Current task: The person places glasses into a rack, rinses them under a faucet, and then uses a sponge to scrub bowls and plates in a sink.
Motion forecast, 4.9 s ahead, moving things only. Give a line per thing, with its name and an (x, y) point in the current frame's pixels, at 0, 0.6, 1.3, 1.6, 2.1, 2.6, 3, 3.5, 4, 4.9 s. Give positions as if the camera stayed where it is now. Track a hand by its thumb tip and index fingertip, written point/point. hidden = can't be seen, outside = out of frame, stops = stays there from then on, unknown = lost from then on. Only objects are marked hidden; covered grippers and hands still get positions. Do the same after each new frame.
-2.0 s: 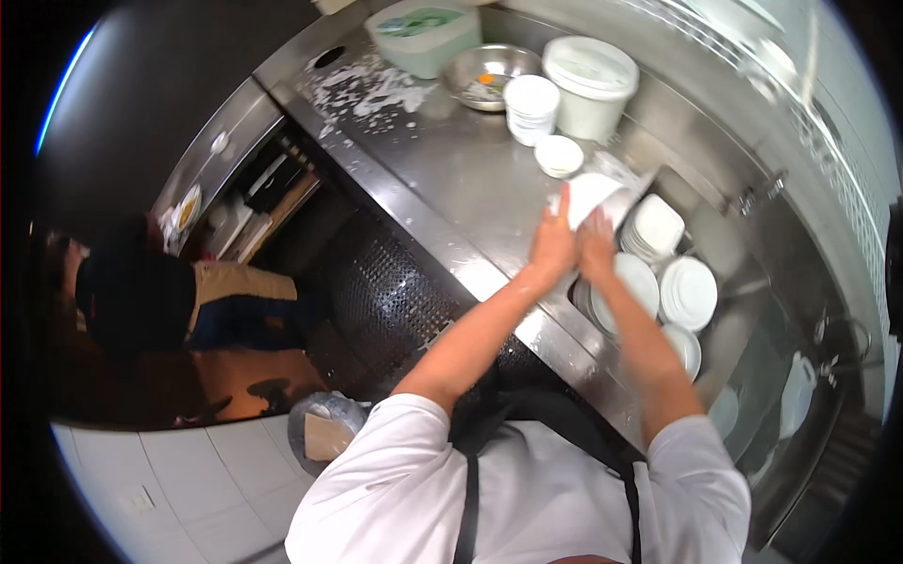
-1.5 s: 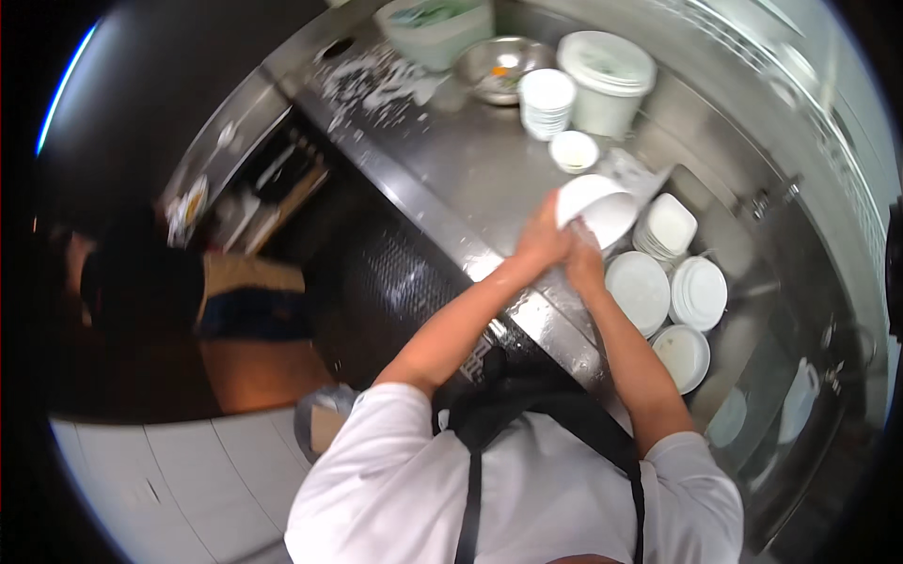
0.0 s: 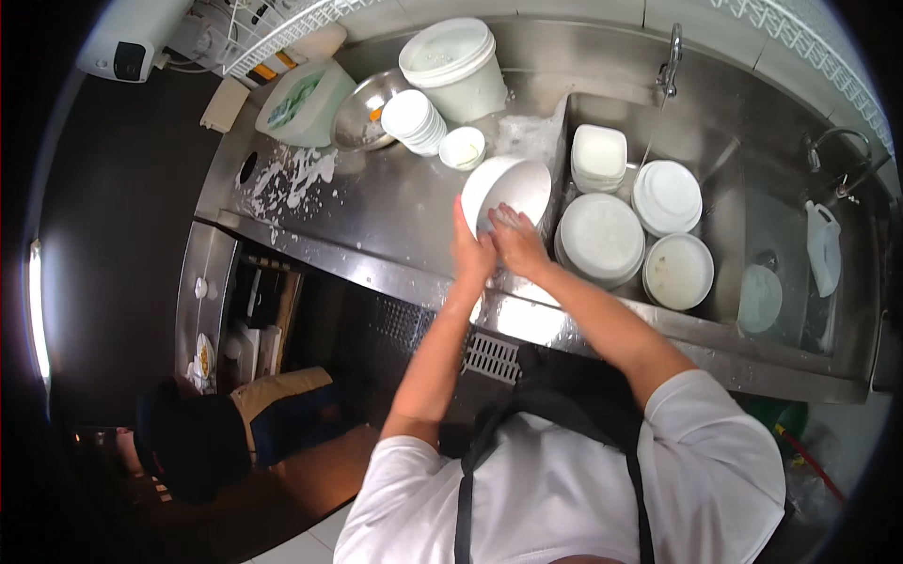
deep white bowl: (506, 196) (492, 213) (482, 223) (491, 204) (465, 220) (448, 218) (470, 228) (475, 178) (559, 203) (772, 274)
green and blue sponge: (501, 220) (507, 205) (492, 244) (473, 236) (503, 223) (497, 216) (496, 180) (517, 222) (573, 124) (819, 367)
left hand: (480, 234)/(455, 201) (462, 238)/(449, 196) (451, 210)/(437, 175) (457, 235)/(447, 191) (432, 233)/(418, 209) (464, 215)/(464, 205) (479, 211)/(478, 195) (450, 213)/(434, 182) (528, 224)/(524, 189) (737, 264)/(744, 242)
right hand: (498, 238)/(497, 212) (501, 228)/(488, 208) (499, 261)/(482, 243) (477, 248)/(471, 224) (499, 246)/(495, 220) (495, 216)/(481, 201) (477, 203)/(477, 185) (499, 189)/(504, 177) (574, 147)/(558, 129) (831, 374)/(825, 357)

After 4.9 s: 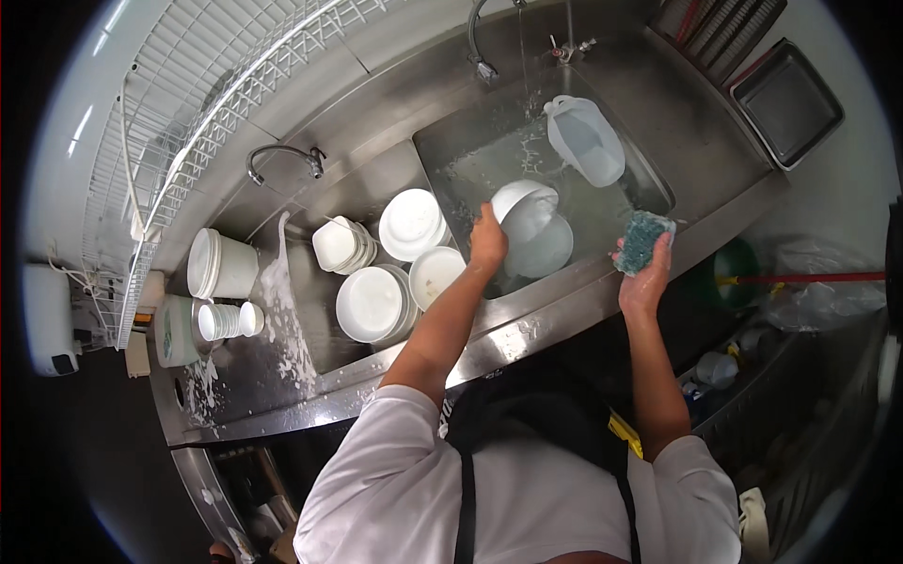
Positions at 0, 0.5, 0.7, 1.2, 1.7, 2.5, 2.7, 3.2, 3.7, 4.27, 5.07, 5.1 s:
deep white bowl: (523, 210) (531, 241) stops
shallow white bowl: (437, 276) (437, 276) (451, 286) (448, 281) (353, 265) (340, 281) (354, 270) (329, 292) (339, 285) (295, 302) (418, 232) (433, 223)
green and blue sponge: (645, 243) (634, 239) (626, 251) (627, 287) (552, 236) (360, 296) (367, 247) (373, 271) (360, 281) (342, 294) (377, 178) (388, 162)
left hand: (492, 230)/(486, 205) (428, 231)/(421, 231) (437, 274)/(424, 267) (422, 268)/(425, 258) (322, 281)/(317, 252) (320, 284)/(323, 270) (333, 273)/(334, 262) (309, 295)/(312, 281) (343, 280)/(342, 275) (299, 289)/(291, 285) (379, 222)/(376, 198) (392, 211)/(389, 188)
right hand: (667, 235)/(649, 224) (659, 228)/(636, 220) (651, 238)/(631, 229) (649, 276)/(634, 266) (552, 222)/(555, 205) (357, 315)/(350, 293) (352, 270)/(355, 249) (377, 305)/(371, 296) (361, 277)/(353, 270) (334, 296)/(329, 269) (418, 175)/(392, 163) (425, 174)/(398, 161)

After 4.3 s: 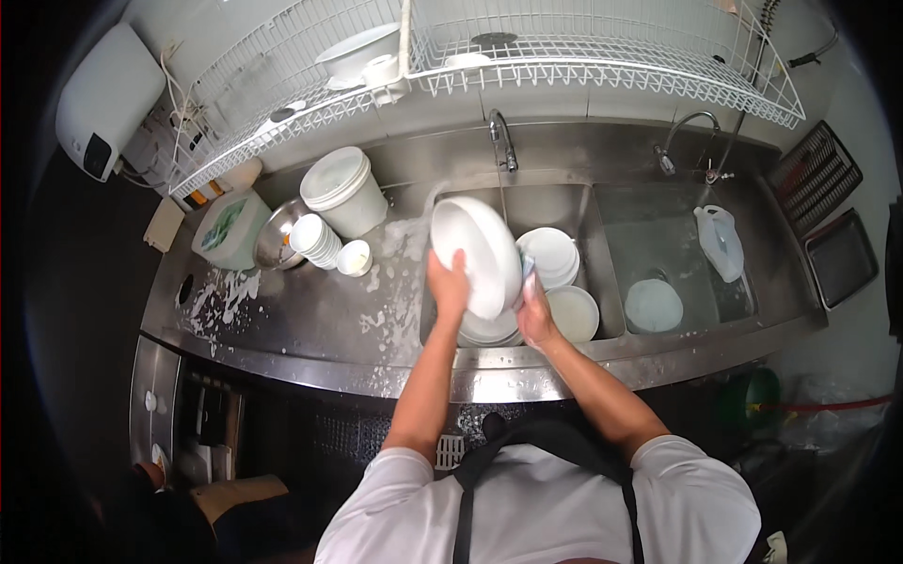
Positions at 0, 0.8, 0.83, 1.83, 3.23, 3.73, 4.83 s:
shallow white bowl: (476, 257) (628, 250) (637, 250) (702, 304) stops
shallow white bowl: (570, 314) (570, 314) (570, 314) (570, 314) (572, 328) (578, 310) (377, 326)
green and blue sponge: (526, 274) (607, 196) (625, 189) (769, 365) (747, 379) (727, 309) (364, 173)
left hand: (462, 253)/(452, 245) (577, 232)/(581, 212) (588, 229)/(591, 211) (664, 318)/(663, 313) (563, 300)/(561, 298) (566, 302)/(574, 284) (367, 350)/(368, 338)
right hand: (524, 270)/(520, 247) (636, 211)/(623, 191) (644, 212)/(632, 192) (770, 360)/(767, 359) (757, 375)/(754, 372) (748, 309)/(737, 292) (365, 189)/(373, 176)

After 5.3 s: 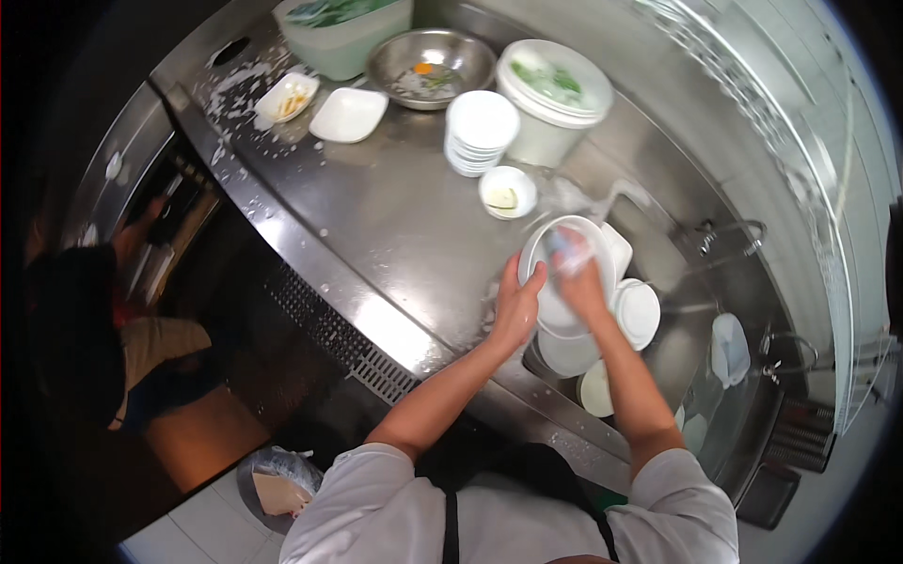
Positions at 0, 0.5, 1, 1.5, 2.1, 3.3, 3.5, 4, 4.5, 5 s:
shallow white bowl: (566, 275) (615, 319) (648, 340) (618, 355) (639, 359) (714, 377) (721, 404) (693, 435) stops
deep white bowl: (597, 391) (597, 391) (597, 391) (597, 391) (597, 391) (597, 391) (597, 391) (597, 391) (597, 391) (574, 379)
green and blue sponge: (567, 250) (606, 325) (633, 311) (660, 306) hidden (730, 408) (718, 469) (690, 511) (707, 478) (686, 507)
left hand: (540, 265)/(531, 252) (596, 297)/(585, 284) (630, 311)/(620, 298) (600, 321)/(597, 313) (627, 328)/(622, 311) (685, 349)/(690, 336) (700, 379)/(712, 368) (668, 419)/(670, 410) (664, 378)/(650, 379) (577, 351)/(578, 351)
right hand: (556, 254)/(556, 237) (588, 347)/(590, 315) (618, 318)/(620, 295) (671, 315)/(646, 295) (661, 321)/(648, 298) (721, 405)/(739, 399) (717, 461)/(725, 463) (692, 508)/(695, 510) (710, 475)/(713, 474) (688, 505)/(693, 502)

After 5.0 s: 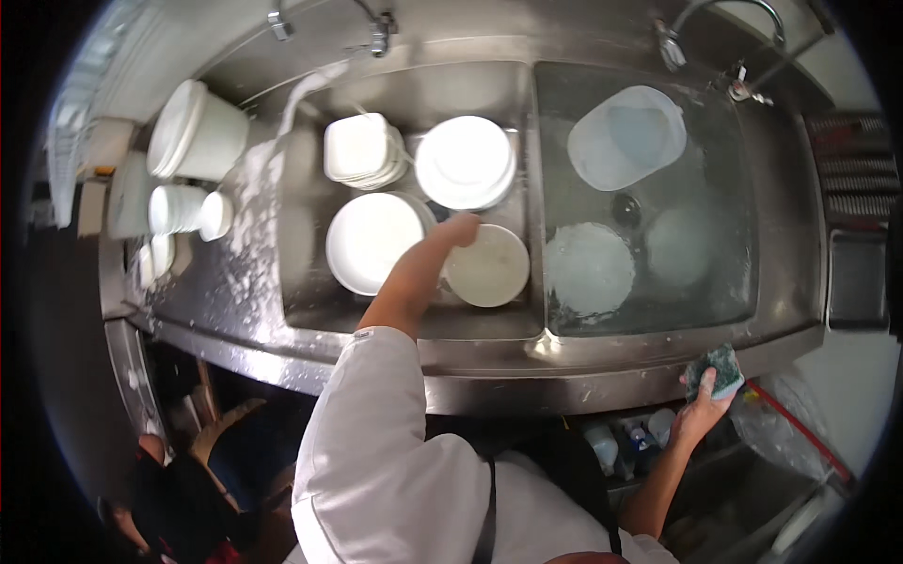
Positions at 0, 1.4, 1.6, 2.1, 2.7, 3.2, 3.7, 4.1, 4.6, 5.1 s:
deep white bowl: (487, 265) (239, 262) (235, 249) (242, 249) (241, 248) (241, 256) (249, 257) (247, 261) (242, 275) (235, 275)
green and blue sponge: (714, 374) (295, 230) (297, 231) (295, 268) (275, 256) (280, 284) (285, 225) (288, 221) (275, 236) (277, 274)
left hand: (469, 236)/(475, 233) (239, 290)/(219, 259) (241, 280)/(218, 249) (236, 275)/(217, 243) (245, 289)/(216, 270) (242, 287)/(209, 264) (242, 287)/(217, 256) (254, 296)/(219, 268) (235, 301)/(212, 272) (239, 305)/(208, 284)
right hand: (711, 371)/(727, 358) (305, 247)/(293, 239) (298, 247)/(285, 226) (291, 284)/(277, 267) (277, 269)/(259, 253) (271, 284)/(259, 263) (305, 245)/(275, 231) (305, 261)/(293, 246) (290, 256)/(272, 243) (290, 294)/(267, 272)

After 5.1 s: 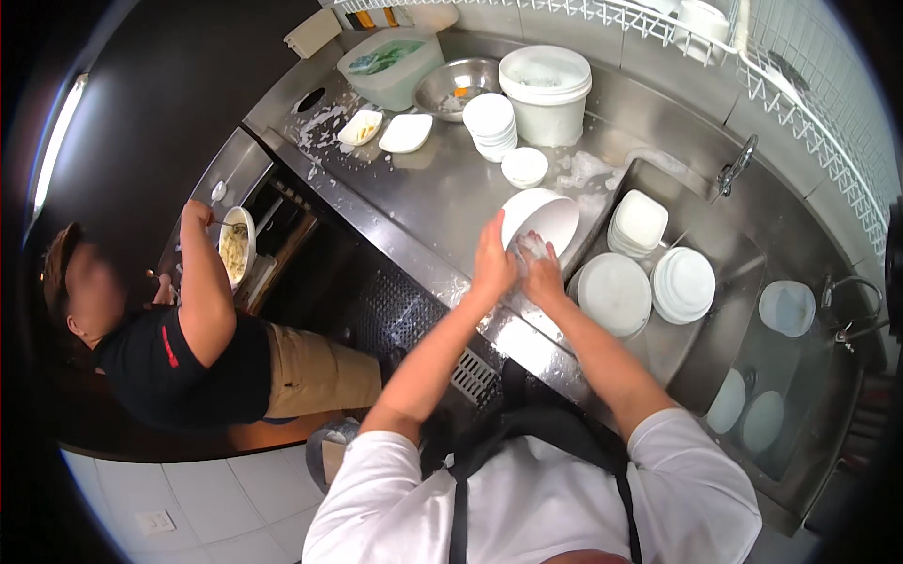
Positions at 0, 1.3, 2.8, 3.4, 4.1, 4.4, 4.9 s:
deep white bowl: (539, 228) (534, 242) (529, 194) (580, 192) (655, 263) (742, 303) (776, 383)
green and blue sponge: (528, 251) (535, 237) (518, 217) (645, 210) (669, 216) (802, 355) (797, 489)
left hand: (504, 249)/(501, 209) (495, 242)/(497, 237) (519, 212)/(518, 201) (546, 169)/(532, 157) (613, 248)/(625, 220) (705, 300)/(716, 279) (757, 374)/(772, 357)
right hand: (523, 274)/(520, 242) (541, 252)/(537, 232) (514, 229)/(531, 201) (614, 213)/(643, 197) (691, 234)/(679, 218) (797, 348)/(799, 342) (797, 489)/(799, 480)

